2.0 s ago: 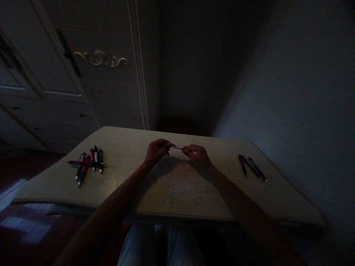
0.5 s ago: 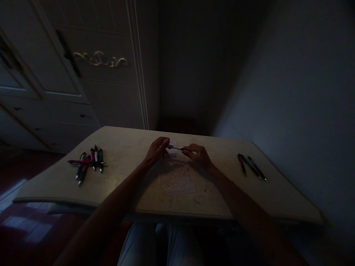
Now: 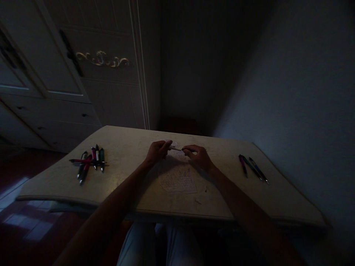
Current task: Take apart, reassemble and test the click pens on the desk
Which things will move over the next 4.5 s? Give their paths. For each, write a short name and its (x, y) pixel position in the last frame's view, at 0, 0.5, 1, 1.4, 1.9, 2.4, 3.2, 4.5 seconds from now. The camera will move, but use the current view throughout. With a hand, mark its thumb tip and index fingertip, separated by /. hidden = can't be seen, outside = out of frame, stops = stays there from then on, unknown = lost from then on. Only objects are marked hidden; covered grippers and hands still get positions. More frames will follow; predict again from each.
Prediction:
black pen grip section: (185, 151) (188, 149) (189, 153) (189, 153) (188, 152) (188, 152) (193, 152) (206, 151)
thin pen ink refill: hidden (181, 149) (182, 156) (182, 155) (180, 154) (179, 153) stops
left hand: (172, 141)/(168, 151) (169, 140)/(164, 149) (170, 143)/(167, 149) (172, 150)/(171, 148) (174, 158)/(175, 156) (173, 155)/(174, 155) stops
right hand: (184, 151)/(181, 150) (187, 152)/(184, 150) (189, 156)/(185, 155) (187, 155)/(185, 154) (186, 154)/(184, 153) (187, 155)/(184, 153) (192, 153)/(189, 153) (209, 143)/(210, 149)

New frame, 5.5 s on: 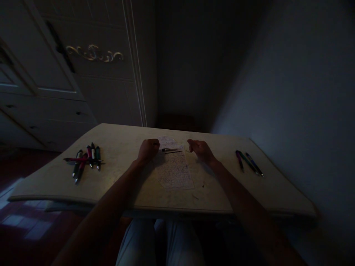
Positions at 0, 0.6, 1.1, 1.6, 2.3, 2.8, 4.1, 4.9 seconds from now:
thin pen ink refill: (174, 152) (175, 152) (175, 147) (176, 148) (176, 149) (182, 140) (188, 136) (181, 140)
scribbled sheet of paper: (175, 168) (175, 168) (175, 168) (175, 168) (175, 168) (175, 168) (167, 155) (169, 167)
left hand: (156, 147)/(159, 149) (169, 153)/(170, 153) (166, 147)/(168, 149) (167, 147)/(169, 149) (171, 148)/(171, 149) (168, 147)/(168, 144) (179, 144)/(179, 146) (166, 133)/(166, 135)
right hand: (188, 140)/(192, 152) (189, 151)/(187, 151) (187, 145)/(185, 146) (185, 148)/(182, 147) (181, 150)/(178, 148) (186, 143)/(187, 140) (194, 139)/(191, 137) (188, 142)/(186, 141)

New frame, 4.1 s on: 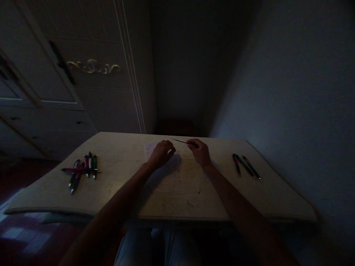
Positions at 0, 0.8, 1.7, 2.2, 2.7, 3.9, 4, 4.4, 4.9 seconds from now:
clear click pen with black clip: hidden (162, 156) (162, 156) (162, 156) (162, 156) (160, 145) (160, 147) (162, 149) (163, 150)
thin pen ink refill: (183, 142) (176, 146) (177, 148) (176, 150) (174, 151) (189, 139) (189, 143) (183, 149) (182, 150)
scribbled sheet of paper: (162, 163) (167, 173) stops
left hand: (174, 150)/(175, 152) (161, 140)/(161, 142) (164, 145)/(164, 145) (165, 145)/(164, 143) (166, 144)/(164, 141) (163, 146)/(159, 145) (163, 148)/(160, 146) (163, 151)/(163, 149) (164, 152)/(165, 151)
right hand: (189, 144)/(187, 143) (183, 148)/(182, 147) (183, 149)/(181, 149) (181, 152)/(179, 149) (178, 154)/(177, 151) (196, 142)/(193, 141) (194, 144)/(191, 144) (189, 148)/(186, 149) (188, 150)/(184, 151)

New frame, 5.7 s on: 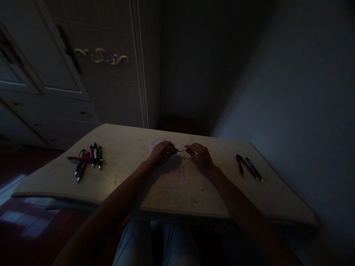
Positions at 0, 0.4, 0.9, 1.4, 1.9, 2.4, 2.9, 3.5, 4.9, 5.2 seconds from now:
black pen grip section: (203, 151) (203, 151) (203, 151) (203, 151) (203, 152) (206, 148) (194, 145) (192, 148) (185, 149) (184, 151)
right hand: (186, 150)/(183, 148) (184, 152)/(182, 150) (185, 151)/(182, 149) (204, 142)/(203, 142) (201, 147)/(201, 149) (209, 150)/(207, 146) (195, 146)/(190, 143) (194, 149)/(188, 147) (186, 149)/(184, 148) (186, 149)/(183, 150)

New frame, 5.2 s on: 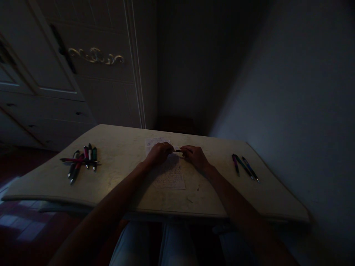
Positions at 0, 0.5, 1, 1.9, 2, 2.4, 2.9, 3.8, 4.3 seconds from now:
clear click pen with black clip: (173, 151) (171, 147) (174, 144) (175, 147) (175, 145) (176, 146) (175, 144) (174, 145) (172, 143)
black pen grip section: (180, 151) (182, 147) (186, 145) (186, 146) (186, 146) (186, 146) (186, 144) (183, 147) (180, 144)
left hand: (170, 151)/(173, 152) (174, 147)/(168, 134) (175, 147)/(171, 139) (174, 145)/(171, 148) (174, 146)/(172, 145) (171, 141)/(174, 147) (173, 142)/(172, 139) (171, 144)/(171, 143) (168, 143)/(167, 142)
right hand: (181, 149)/(179, 150) (181, 149)/(181, 149) (185, 144)/(184, 147) (185, 145)/(185, 146) (186, 145)/(185, 146) (185, 146)/(183, 147) (187, 144)/(185, 146) (182, 146)/(181, 148) (196, 147)/(196, 147)

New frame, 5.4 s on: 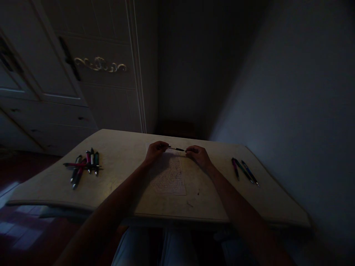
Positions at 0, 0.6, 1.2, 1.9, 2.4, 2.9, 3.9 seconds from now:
clear click pen with black clip: (172, 149) (174, 150) (173, 146) (175, 146) (175, 146) (175, 148) (151, 152)
black pen grip section: (180, 149) (181, 151) (182, 147) (183, 147) (185, 147) (184, 150) (155, 158)
left hand: (168, 147)/(168, 146) (170, 150)/(171, 148) (165, 139)/(165, 143) (168, 142)/(166, 145) (170, 145)/(167, 141) (170, 146)/(169, 146) (147, 133)/(151, 138)
right hand: (187, 153)/(187, 151) (185, 152)/(186, 152) (187, 149)/(187, 149) (188, 148)/(188, 147) (189, 146)/(189, 150) (188, 150)/(187, 153) (190, 147)/(182, 157)

